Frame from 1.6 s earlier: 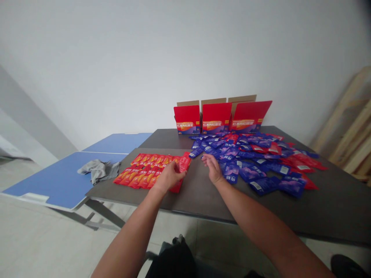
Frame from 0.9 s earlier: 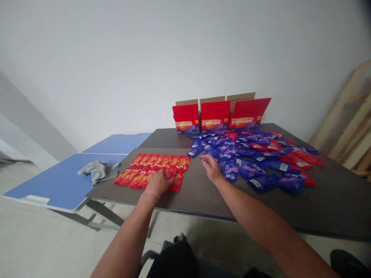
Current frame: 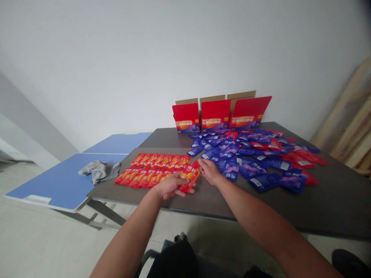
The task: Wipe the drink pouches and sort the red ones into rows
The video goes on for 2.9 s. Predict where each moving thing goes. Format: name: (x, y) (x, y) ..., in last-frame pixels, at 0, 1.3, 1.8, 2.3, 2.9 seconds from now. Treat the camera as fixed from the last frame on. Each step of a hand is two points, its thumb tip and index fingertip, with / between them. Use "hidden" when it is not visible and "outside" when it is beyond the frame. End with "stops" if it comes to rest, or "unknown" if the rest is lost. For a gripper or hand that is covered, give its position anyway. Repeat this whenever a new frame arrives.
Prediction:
red drink pouch: (188, 178) (172, 176) (172, 177) (169, 179) (169, 179)
left hand: (192, 181)/(193, 177) (176, 177)/(168, 173) (177, 177)/(168, 174) unknown

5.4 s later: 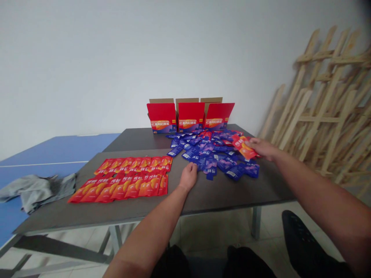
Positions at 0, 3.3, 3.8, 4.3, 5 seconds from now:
red drink pouch: hidden hidden hidden (240, 141) (203, 158)
left hand: (196, 164)/(196, 171) (199, 170)/(202, 172) (199, 171)/(202, 173) (199, 171)/(202, 173) (190, 159)/(193, 157)

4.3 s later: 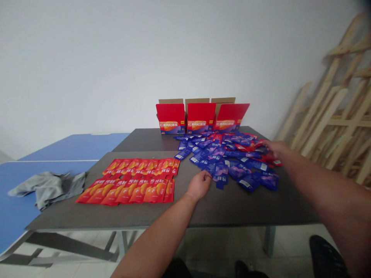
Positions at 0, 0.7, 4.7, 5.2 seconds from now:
red drink pouch: (255, 147) (213, 164) hidden hidden
left hand: (208, 177)/(212, 180) (199, 165)/(202, 162) (204, 175)/(206, 176) (205, 175)/(207, 176)
right hand: (259, 142)/(261, 145) (225, 167)/(225, 167) unknown

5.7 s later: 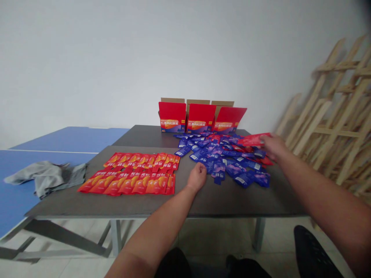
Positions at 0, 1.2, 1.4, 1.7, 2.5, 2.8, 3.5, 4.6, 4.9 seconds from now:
red drink pouch: (254, 141) (200, 157) (200, 159) (201, 160) (147, 177) (147, 178) (144, 183) stops
left hand: (203, 169)/(205, 170) (200, 164)/(195, 157) (205, 166)/(196, 156) (207, 169)/(197, 157) (155, 179)/(145, 175) (155, 175)/(145, 173) (201, 172)/(199, 174) (205, 174)/(204, 178) (205, 173)/(204, 177)
right hand: (259, 138)/(259, 137) (203, 159)/(201, 165) (207, 159)/(201, 164) (207, 160)/(199, 163) (200, 164)/(196, 168) (200, 164)/(196, 169) (206, 162)/(203, 167) (236, 148)/(237, 149) (246, 136)/(246, 138)

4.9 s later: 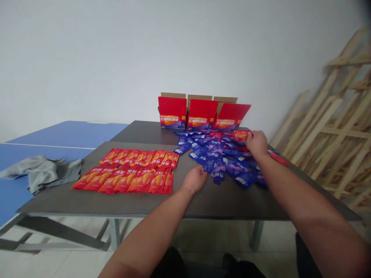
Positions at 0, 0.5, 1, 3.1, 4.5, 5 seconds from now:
red drink pouch: (241, 137) (200, 147) (185, 154) (127, 178) stops
left hand: (205, 173)/(203, 176) (196, 163)/(196, 165) (195, 160)/(179, 152) (141, 170)/(131, 171) (202, 167)/(201, 173) (202, 167)/(201, 173)
right hand: (249, 134)/(248, 136) (208, 152)/(206, 155) (196, 162)/(193, 164) (193, 168)/(194, 170) (264, 162)/(271, 162) unknown

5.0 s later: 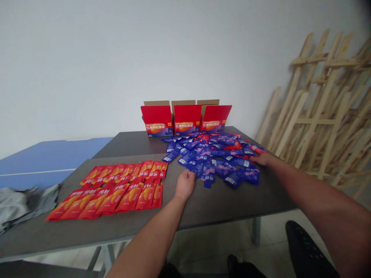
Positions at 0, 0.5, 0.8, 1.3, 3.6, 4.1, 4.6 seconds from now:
red drink pouch: (255, 157) (255, 155) (200, 151) (185, 157) (135, 171) (146, 172) (146, 172)
left hand: (192, 173)/(191, 179) (192, 173)/(191, 179) (186, 168)/(191, 174) (182, 167)/(187, 168) (138, 170)/(129, 171) (160, 155)/(157, 160) (189, 168)/(187, 175)

